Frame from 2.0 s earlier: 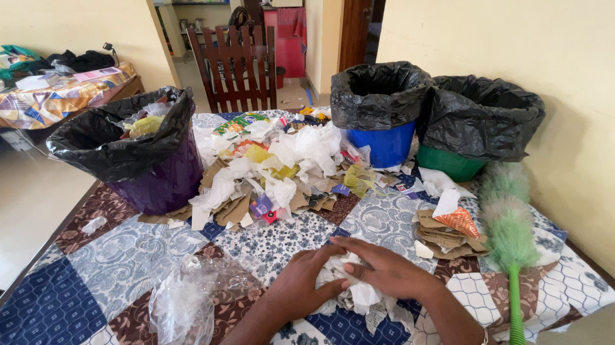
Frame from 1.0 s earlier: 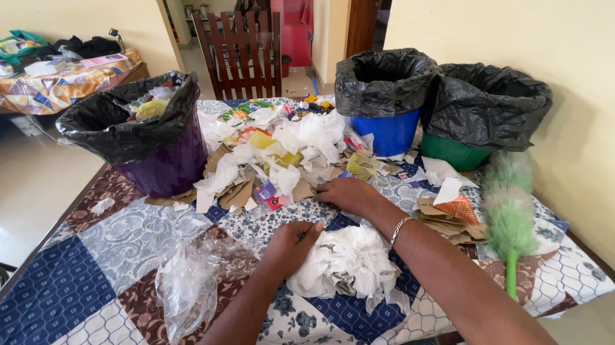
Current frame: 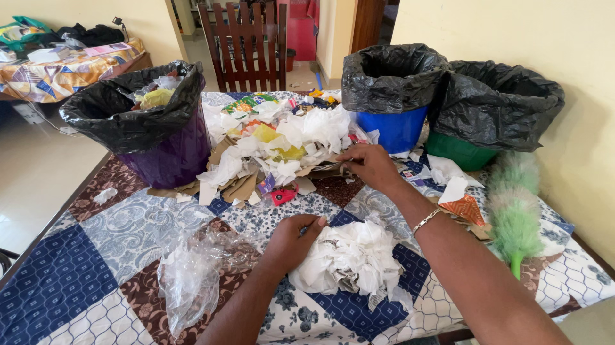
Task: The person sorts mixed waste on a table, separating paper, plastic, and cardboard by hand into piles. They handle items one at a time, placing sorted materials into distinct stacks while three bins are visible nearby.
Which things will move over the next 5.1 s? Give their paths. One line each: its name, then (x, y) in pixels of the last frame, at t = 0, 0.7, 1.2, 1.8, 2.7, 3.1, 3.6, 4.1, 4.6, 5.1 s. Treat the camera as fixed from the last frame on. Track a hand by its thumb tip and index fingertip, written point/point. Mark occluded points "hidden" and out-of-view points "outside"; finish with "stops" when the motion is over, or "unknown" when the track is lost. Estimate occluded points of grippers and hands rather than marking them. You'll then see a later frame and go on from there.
black printed card: hidden (339, 157) (307, 174) (297, 175) (310, 182) (317, 184) (320, 180) (451, 172) (457, 195) (458, 195)
square brown cardboard piece: hidden hidden hidden (440, 175) (451, 197) (448, 194) (446, 195) (446, 195) hidden hidden
left hand: (325, 221)/(322, 223) (319, 214)/(317, 213) (297, 181)/(305, 179) (293, 188)/(291, 179) (290, 185)/(288, 173) (299, 188)/(296, 176) (302, 192)/(303, 179) (294, 190)/(299, 181) (290, 192)/(296, 178) (299, 193)/(303, 177)
right hand: (346, 166)/(337, 157) (361, 154)/(356, 146) (334, 194)/(324, 192) (452, 180)/(451, 164) (473, 233)/(466, 219) (450, 227)/(445, 212) (339, 202)/(329, 196) (461, 197)/(453, 181) (457, 216)/(457, 205) (448, 205)/(447, 195)

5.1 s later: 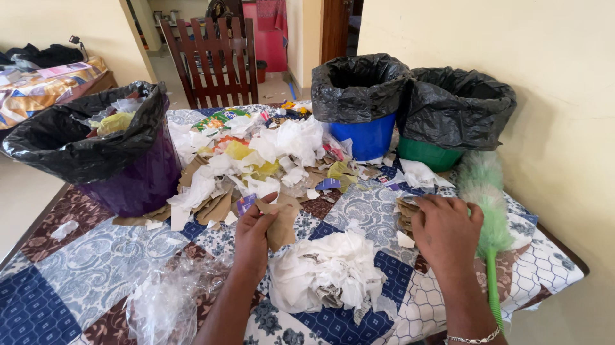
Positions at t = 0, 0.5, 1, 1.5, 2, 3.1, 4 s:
small brown cardboard piece: (281, 225) (292, 219) (409, 174) (413, 199) hidden hidden hidden
large brown and white cardboard piece: hidden hidden hidden hidden hidden (312, 197) (340, 158)
left hand: (273, 211)/(277, 194) (278, 211)/(278, 204) (277, 210)/(278, 198) (274, 209)/(277, 200) (268, 211)/(266, 202) (273, 216)/(272, 206) (274, 215)/(271, 206)
right hand: (420, 211)/(418, 200) (309, 239)/(301, 230) (415, 186)/(415, 180) (426, 208)/(431, 203) (355, 193)/(350, 181) (319, 213)/(314, 206) (353, 144)/(354, 135)

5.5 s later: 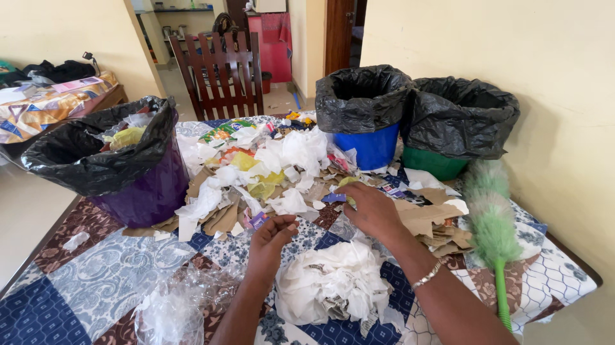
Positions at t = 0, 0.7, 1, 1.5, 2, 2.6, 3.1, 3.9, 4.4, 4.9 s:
blue paper scrap with white text: (334, 198) (334, 196) (324, 195) (321, 259) (336, 260) stops
brown cardboard piece with black print: hidden hidden hidden hidden hidden (317, 190) (313, 192) (325, 172) (286, 210) (272, 201)
left hand: (291, 228)/(294, 219) (291, 228)/(295, 220) (291, 229)/(295, 221) (291, 226)/(295, 218) (288, 224)/(295, 218) (288, 225)/(295, 219) (291, 228)/(297, 221) (291, 229)/(297, 221) (276, 217)/(295, 215) (277, 219)/(288, 218)
right hand: (346, 208)/(339, 192) (338, 203)/(333, 195) (331, 197)/(335, 192) (348, 261)/(326, 256) (365, 227)/(338, 223) (332, 201)/(325, 180) (324, 199)/(322, 193) (338, 166)/(341, 163) (298, 214)/(292, 200) (288, 223)/(283, 212)

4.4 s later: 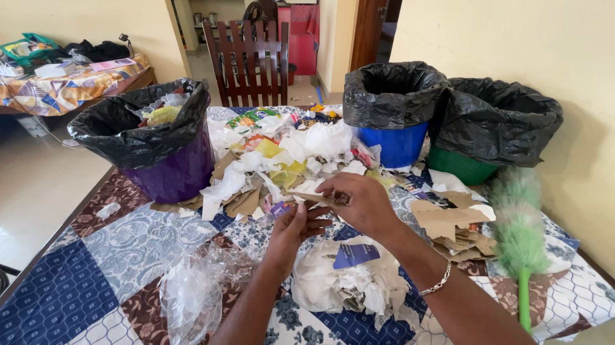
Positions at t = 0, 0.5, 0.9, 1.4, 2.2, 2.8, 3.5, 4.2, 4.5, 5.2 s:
brown cardboard piece with black print: (315, 197) (300, 188) (379, 171) (446, 208) (462, 224) stops
small black and white scrap: hidden (301, 207) (301, 201) (304, 202) (323, 209) (401, 191) hidden hidden hidden hidden
tan cardboard piece: hidden hidden hidden hidden hidden hidden (245, 200) (248, 194) (265, 191) (285, 198)
torn brown cardboard piece: hidden hidden hidden hidden hidden hidden hidden (254, 194) (270, 192) (289, 200)
left hand: (300, 205)/(318, 205) (301, 207)/(311, 208) (303, 206)/(312, 207) (301, 205)/(312, 211) (317, 216)/(316, 210) (312, 211)/(316, 206) (308, 216)/(302, 209) (259, 209)/(255, 207) (259, 199)/(262, 196) (265, 197)/(267, 192)
right hand: (324, 204)/(319, 190) (314, 211)/(310, 201) (390, 178)/(383, 168) (461, 232)/(452, 220) (386, 226)/(381, 208) (409, 202)/(407, 194) (417, 216)/(413, 208) (406, 221)/(398, 214) (395, 228)/(388, 220) (394, 233)/(385, 225)

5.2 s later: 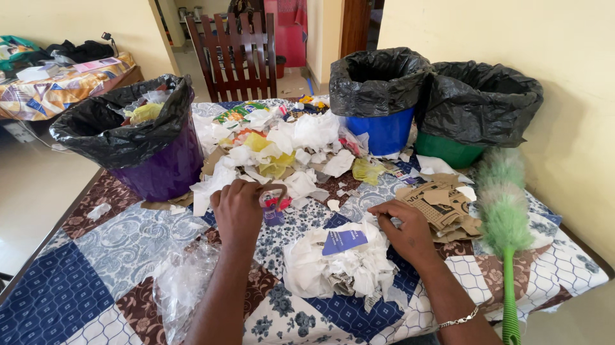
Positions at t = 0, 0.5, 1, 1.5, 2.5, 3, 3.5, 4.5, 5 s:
tan cardboard piece: (272, 190) (298, 180) (348, 194) (392, 174) (447, 195) (447, 195) hidden hidden hidden
torn brown cardboard piece: (277, 192) (294, 185) (309, 194) (299, 200) (313, 205) (351, 178) (432, 196) (442, 202) (442, 202)
left hand: (253, 191)/(255, 185) (299, 188)/(288, 190) (306, 202)/(302, 195) (302, 209)/(299, 198) (307, 206)/(297, 202) (313, 210)/(305, 207) (308, 210)/(318, 209) (287, 198)/(299, 208) (291, 199)/(298, 212)
right hand: (381, 218)/(372, 211) (348, 211)/(353, 178) (362, 195)/(362, 183) (404, 180)/(407, 166) (371, 205)/(364, 183) (367, 186)/(363, 175) (460, 186)/(456, 173) (388, 204)/(367, 191) (328, 203)/(301, 199)

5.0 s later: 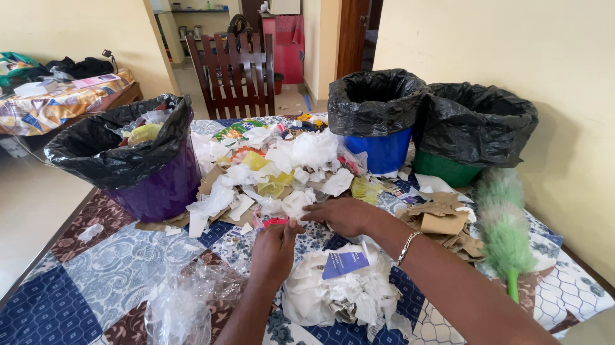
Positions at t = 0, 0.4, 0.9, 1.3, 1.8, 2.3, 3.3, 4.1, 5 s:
white tissue scrap: (298, 202) (306, 209) (321, 220) (336, 220) (336, 214) (340, 202) (287, 299) hidden hidden
small purple wrapper: hidden hidden hidden hidden hidden hidden hidden (259, 227) (263, 204)
small pink wrapper: (276, 222) (275, 223) (285, 227) (286, 224) (284, 227) (281, 227) (277, 228) (277, 228) (321, 192)
left hand: (292, 220)/(299, 233) (292, 219)/(297, 228) (290, 223)/(288, 225) (285, 229)/(287, 221) (286, 230)/(287, 221) (295, 223)/(296, 218) (264, 219)/(263, 227) (258, 236)/(267, 228) (258, 199)/(260, 200)
right hand: (329, 223)/(302, 218) (335, 228)/(314, 217) (335, 226)/(334, 221) (347, 213)/(339, 212) (344, 208)/(339, 197) (350, 202)/(339, 195) (293, 295)/(290, 292) (331, 221)/(321, 214) (331, 200)/(328, 191)

